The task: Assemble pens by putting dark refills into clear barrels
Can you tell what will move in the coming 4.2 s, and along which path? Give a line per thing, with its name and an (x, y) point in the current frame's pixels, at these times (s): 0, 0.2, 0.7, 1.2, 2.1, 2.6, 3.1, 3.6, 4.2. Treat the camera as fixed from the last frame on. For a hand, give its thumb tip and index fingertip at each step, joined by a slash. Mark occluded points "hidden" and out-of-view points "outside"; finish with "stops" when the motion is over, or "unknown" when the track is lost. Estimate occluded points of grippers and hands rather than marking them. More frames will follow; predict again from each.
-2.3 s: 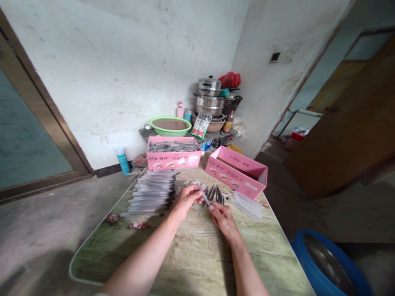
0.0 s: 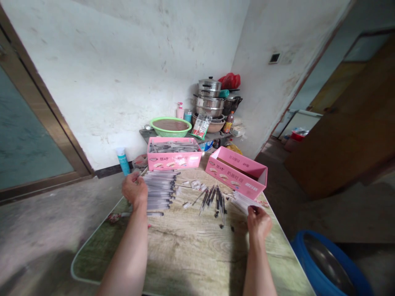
clear pen barrel: hidden (240, 205) (238, 201) (237, 202) (246, 200) (245, 200) (228, 200) (238, 201) (235, 200)
dark pen refill: (199, 197) (199, 197) (199, 197) (201, 194) (208, 199) (210, 201) (216, 202) hidden hidden
left hand: (140, 178)/(138, 173) (144, 176)/(143, 169) (197, 192)/(202, 190) (199, 199)/(200, 198) (204, 200)/(205, 202) (206, 202)/(207, 205) (209, 203)/(217, 199) unknown
right hand: (250, 207)/(249, 207) (243, 211)/(243, 211) (240, 199)/(239, 206) (239, 198)/(240, 204) (241, 200)/(245, 202) (240, 199)/(243, 201) (225, 200)/(227, 202) (236, 200)/(240, 203) (234, 200)/(236, 202)

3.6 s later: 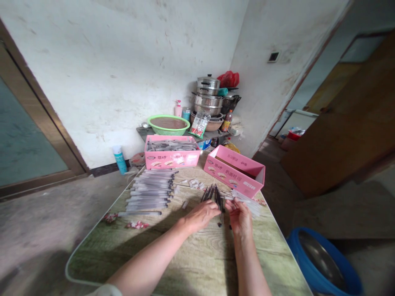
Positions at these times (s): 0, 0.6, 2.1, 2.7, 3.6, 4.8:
clear pen barrel: (236, 200) (233, 199) (227, 199) (226, 199) stops
right hand: (234, 199)/(238, 202) (232, 199)/(234, 201) (225, 199)/(226, 200) (222, 200)/(224, 200) stops

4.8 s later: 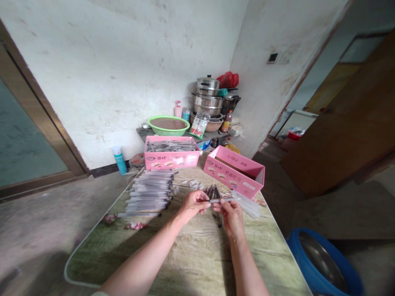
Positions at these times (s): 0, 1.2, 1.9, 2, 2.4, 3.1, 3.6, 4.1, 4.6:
clear pen barrel: (222, 200) (227, 200) (222, 201) (217, 203) (206, 204) (205, 202) (207, 202) (203, 195) (167, 183)
left hand: (212, 201)/(208, 202) (181, 188)/(184, 185) (188, 196)/(190, 192) (191, 196)/(193, 192) (196, 188)/(197, 187) (200, 191)/(202, 190) (205, 193)/(207, 191) (196, 184)/(195, 176) (164, 171)/(161, 166)
right hand: (221, 200)/(223, 199) (224, 199)/(224, 200) (221, 201)/(219, 195) (218, 202)/(215, 197) (211, 207)/(205, 209) (209, 207)/(204, 211) (214, 205)/(207, 212) (215, 201)/(207, 207) (223, 199)/(215, 200)

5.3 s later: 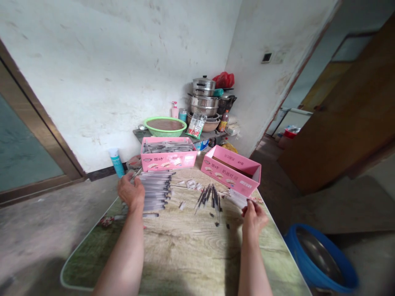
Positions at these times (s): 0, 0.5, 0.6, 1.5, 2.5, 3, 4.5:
clear pen barrel: hidden (235, 204) (235, 205) (221, 209) (224, 199) (223, 199) (220, 198)
left hand: (137, 178)/(133, 174) (149, 176)/(148, 167) (156, 176)/(156, 168) (205, 205)/(205, 208) (204, 197)/(204, 195) (206, 201)/(204, 199) (208, 202)/(205, 201)
right hand: (248, 200)/(245, 200) (238, 210)/(238, 211) (237, 210)/(238, 212) (221, 199)/(221, 202) (224, 198)/(222, 198) (223, 198)/(223, 195) (218, 199)/(221, 199)

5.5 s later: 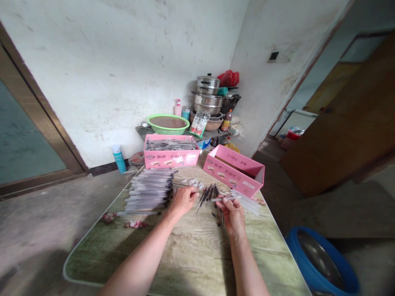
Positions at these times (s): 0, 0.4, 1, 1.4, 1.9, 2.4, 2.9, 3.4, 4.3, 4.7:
clear pen barrel: (226, 199) (228, 199) (234, 199) (239, 198) (240, 198) (228, 199) (232, 198) (228, 198) (223, 199) (223, 199)
dark pen refill: hidden hidden (201, 193) (203, 197) (204, 200) (212, 201) hidden hidden hidden hidden
left hand: (198, 194)/(196, 199) (196, 201)/(198, 200) (195, 201)/(194, 203) (199, 200)/(199, 202) (198, 201)/(199, 203) (205, 202)/(206, 201) (187, 192)/(189, 192) (205, 195)/(202, 194) (210, 199)/(207, 198) (209, 196)/(207, 199)
right hand: (224, 198)/(227, 198) (225, 198)/(228, 198) (231, 198)/(234, 199) (237, 198)/(242, 200) (239, 198)/(242, 200) (224, 199)/(226, 199) (231, 198)/(233, 199) (227, 198)/(228, 199) (221, 198)/(223, 198) (221, 199)/(222, 198)

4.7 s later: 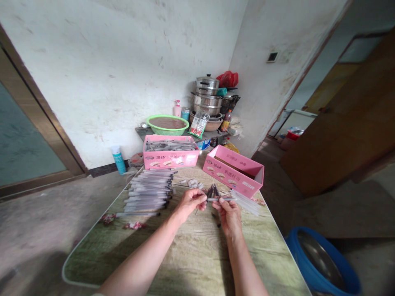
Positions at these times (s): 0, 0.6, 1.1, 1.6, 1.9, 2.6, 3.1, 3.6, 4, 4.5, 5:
clear pen barrel: (222, 199) (222, 199) (222, 199) (223, 199) (223, 201) (214, 206) (204, 203) (204, 202) (205, 204) (207, 205) (143, 173)
left hand: (208, 197)/(206, 199) (207, 195)/(206, 203) (210, 198)/(206, 203) (206, 196)/(203, 195) (188, 196)/(187, 197) (195, 191)/(198, 190) (197, 190)/(197, 191) (201, 190)/(202, 191) (203, 191)/(205, 192) (204, 191)/(205, 185) (150, 170)/(148, 167)
right hand: (220, 199)/(221, 198) (220, 199)/(222, 198) (220, 199)/(221, 198) (221, 199)/(223, 199) (222, 198)/(222, 201) (214, 201)/(208, 204) (206, 206)/(204, 215) (207, 206)/(207, 217) (210, 205)/(203, 212) (210, 203)/(202, 208) (227, 196)/(221, 197)

